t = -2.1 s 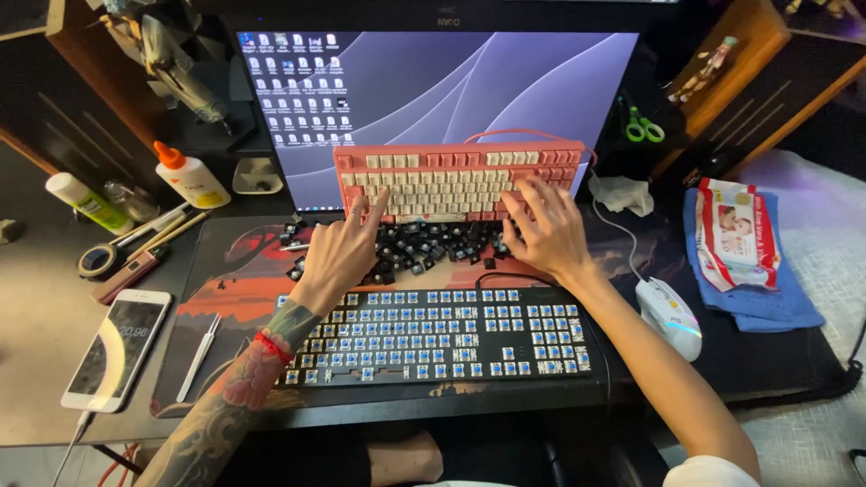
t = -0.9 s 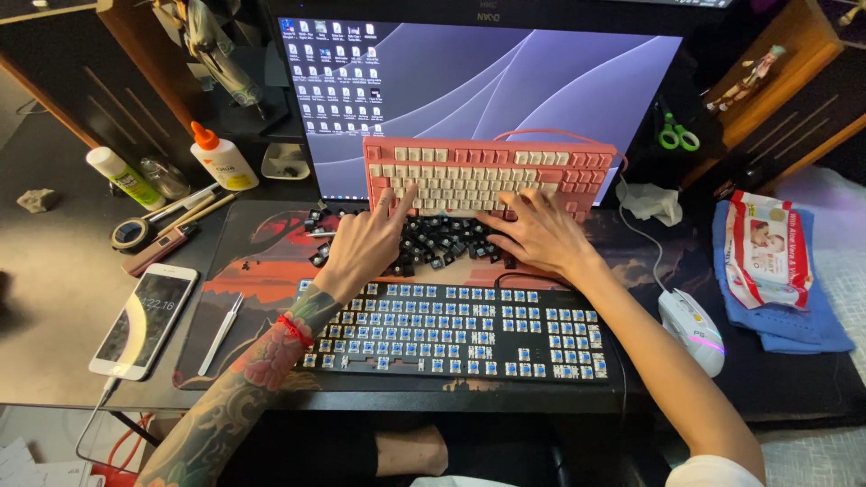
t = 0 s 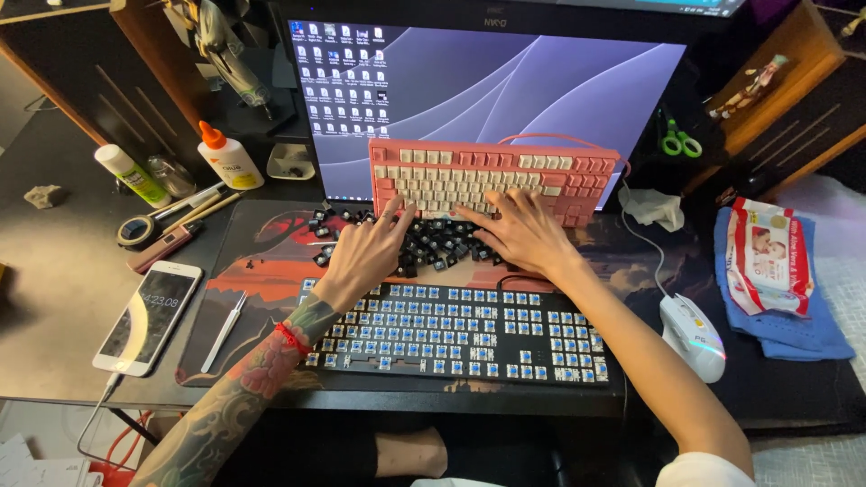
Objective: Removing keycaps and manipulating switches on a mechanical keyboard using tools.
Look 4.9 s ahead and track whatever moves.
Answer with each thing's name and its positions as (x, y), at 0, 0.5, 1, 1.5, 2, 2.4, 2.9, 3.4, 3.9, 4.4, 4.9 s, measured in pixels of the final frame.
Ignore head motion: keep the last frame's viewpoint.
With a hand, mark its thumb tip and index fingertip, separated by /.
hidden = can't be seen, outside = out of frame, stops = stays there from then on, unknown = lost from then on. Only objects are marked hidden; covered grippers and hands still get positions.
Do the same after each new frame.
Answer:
black-handled screwdriver: (329, 243) (345, 230) (345, 238) (449, 290) (401, 331) (394, 330) (390, 334) (390, 333) (343, 350) (347, 350) hidden
left hand: (383, 234)/(413, 204) (398, 226)/(436, 196) (401, 233)/(433, 198) (419, 339)/(444, 220) (366, 376)/(361, 373) (364, 377)/(369, 372) (365, 375)/(373, 370) (366, 373)/(374, 368) (365, 375)/(369, 363) (363, 375)/(371, 360) (367, 371)/(367, 370)
right hand: (475, 233)/(461, 207) (481, 240)/(476, 220) (528, 244)/(519, 222) (443, 318)/(438, 281) (404, 331)/(400, 326) (397, 329)/(395, 322) (396, 336)/(389, 325) (399, 333)/(388, 323) (357, 368)/(334, 344) (357, 386)/(367, 352) (372, 367)/(357, 347)

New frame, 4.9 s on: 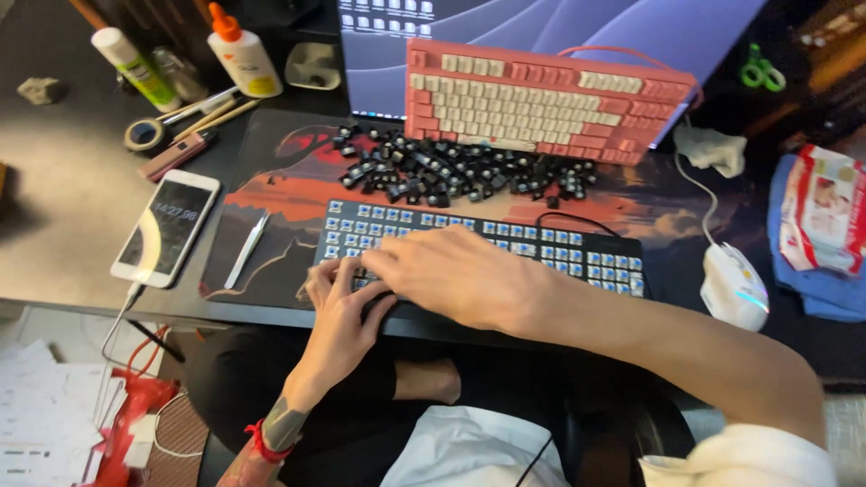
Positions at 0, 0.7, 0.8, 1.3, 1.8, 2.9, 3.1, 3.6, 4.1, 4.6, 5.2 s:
left hand: (392, 296)/(392, 296) (420, 282)/(399, 262) (411, 270)/(391, 261) (421, 291)/(404, 262) (409, 289)/(412, 293) (421, 285)/(410, 265) (413, 280)/(395, 280) (410, 301)/(396, 272) (408, 304)/(401, 269) (392, 304)/(391, 287) (397, 299)/(385, 298)
right hand: (404, 290)/(389, 269) (398, 271)/(393, 231) (411, 267)/(391, 238) (386, 278)/(412, 251) (425, 267)/(422, 269) (397, 271)/(418, 252) (389, 276)/(410, 252) (402, 267)/(413, 289) (410, 282)/(423, 271) (420, 272)/(407, 270) (407, 282)/(408, 279)

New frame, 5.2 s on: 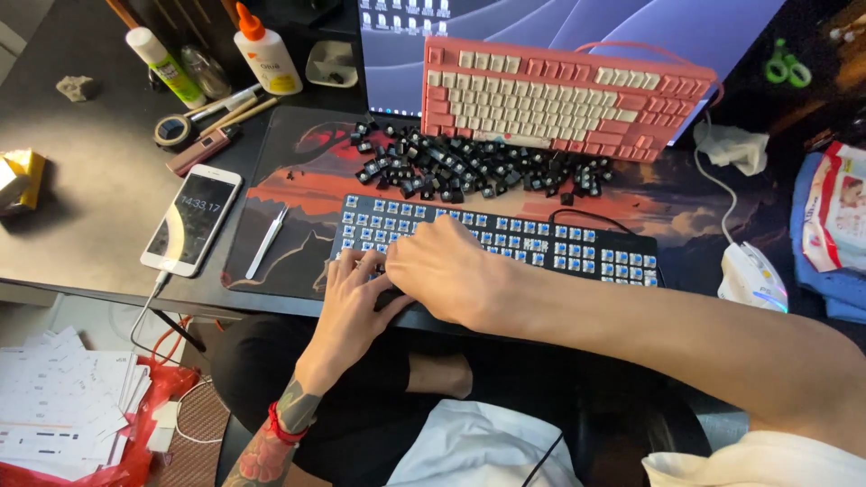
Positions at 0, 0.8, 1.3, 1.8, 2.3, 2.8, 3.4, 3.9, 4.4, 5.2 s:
right hand: (420, 277)/(421, 274) (416, 286)/(401, 252) (462, 261)/(440, 270) (443, 267)/(423, 274) (430, 284)/(423, 289) (407, 290)/(399, 239) (449, 263)/(429, 261) (439, 277)/(418, 277) (413, 284)/(396, 247) (443, 281)/(419, 283)

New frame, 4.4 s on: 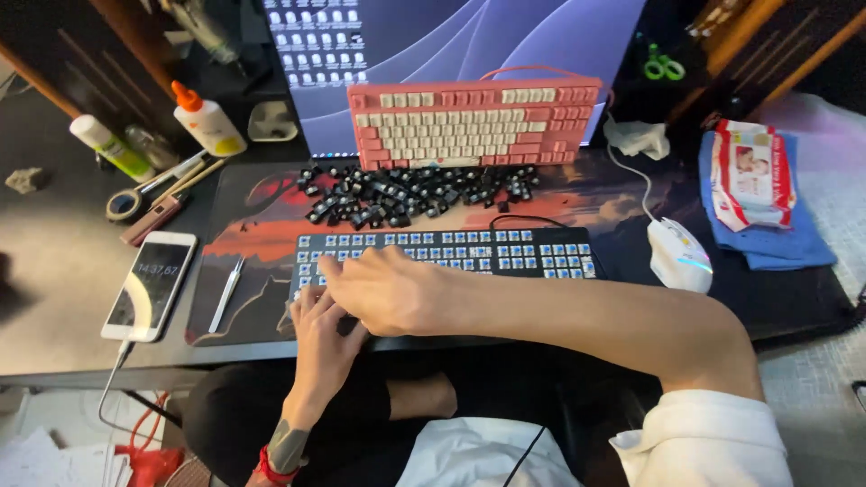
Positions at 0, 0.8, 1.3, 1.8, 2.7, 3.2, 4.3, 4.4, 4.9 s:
black-handled screwdriver: hidden hidden hidden hidden hidden (421, 289) (401, 198) (404, 201) (416, 213)
left hand: (373, 314)/(363, 320) (366, 318)/(359, 326) (398, 320)/(369, 299) (375, 313)/(358, 309) (382, 310)/(371, 296) (416, 306)/(399, 295) (373, 198)/(387, 148) (381, 195)/(398, 152) (396, 195)/(425, 153)
right hand: (367, 308)/(346, 276) (394, 300)/(370, 305) (369, 302)/(373, 282) (415, 292)/(373, 295) (359, 299)/(382, 285) (413, 275)/(455, 298) (486, 169)/(477, 142) (487, 167)/(478, 134) (475, 183)/(471, 163)

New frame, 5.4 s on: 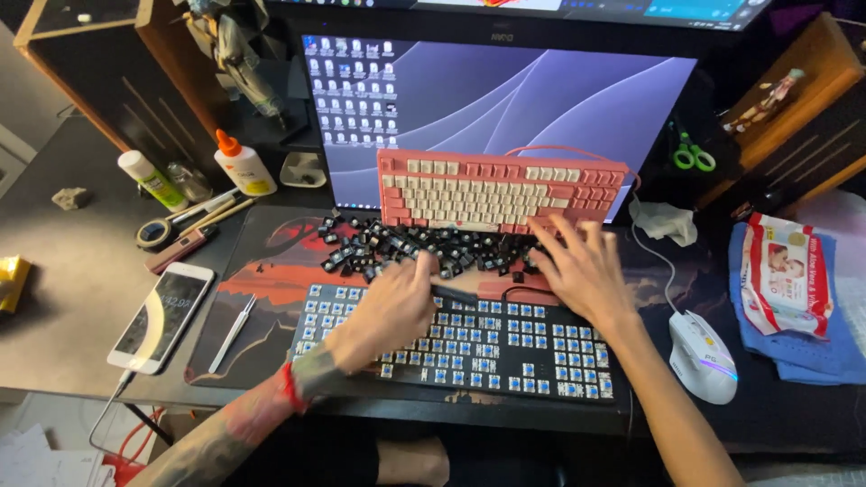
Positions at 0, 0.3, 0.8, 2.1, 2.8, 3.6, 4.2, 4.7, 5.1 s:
black-handled screwdriver: (444, 292) (487, 338) (563, 367) (604, 364) (588, 378) (580, 394) (527, 368) (517, 366) (487, 367)
left hand: (425, 303)/(432, 275) (452, 354)/(463, 339) (277, 265)/(272, 257) (476, 344)/(475, 342) (462, 384)/(458, 380) (465, 381)/(459, 382) (451, 384)/(447, 366) (436, 384)/(423, 376) (459, 390)/(439, 366)
right hand: (530, 255)/(529, 225) (519, 341)/(496, 300) (554, 373)/(554, 355) (603, 364)/(599, 356) (581, 376)/(576, 368) (573, 400)/(570, 388) (516, 369)/(514, 363) (507, 371)/(504, 363) (466, 375)/(491, 365)

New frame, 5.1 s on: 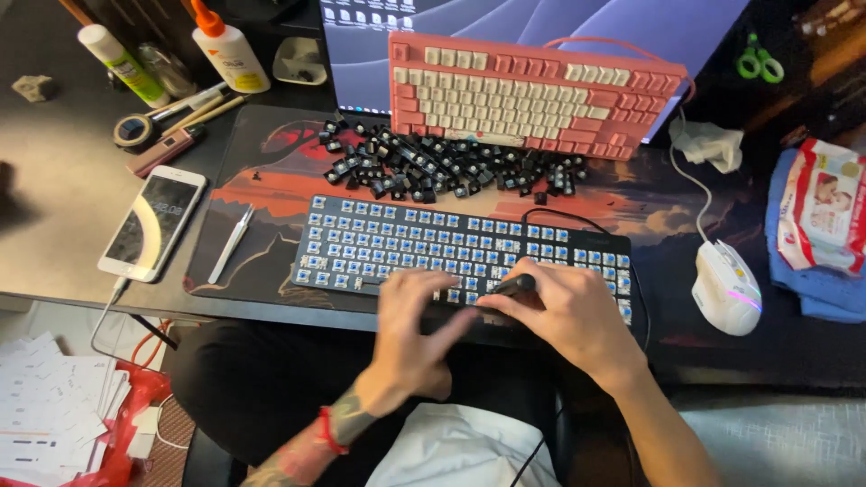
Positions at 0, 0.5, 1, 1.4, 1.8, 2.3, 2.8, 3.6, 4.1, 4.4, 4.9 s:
left hand: (473, 310)/(455, 284) (504, 301)/(499, 284) (498, 297)/(511, 284) (503, 300)/(501, 285) (508, 309)/(495, 286) (513, 312)/(493, 284) (511, 318)/(515, 272) (501, 304)/(489, 292) (505, 314)/(493, 282) (499, 301)/(510, 302) (496, 294)/(509, 302)
right hand: (486, 294)/(513, 285) (525, 304)/(507, 273) (514, 304)/(496, 279) (482, 314)/(488, 263) (478, 305)/(518, 288) (480, 309)/(520, 291) (501, 304)/(504, 279) (480, 312)/(502, 286) (485, 301)/(493, 285) (516, 311)/(497, 288) (501, 316)/(492, 272)

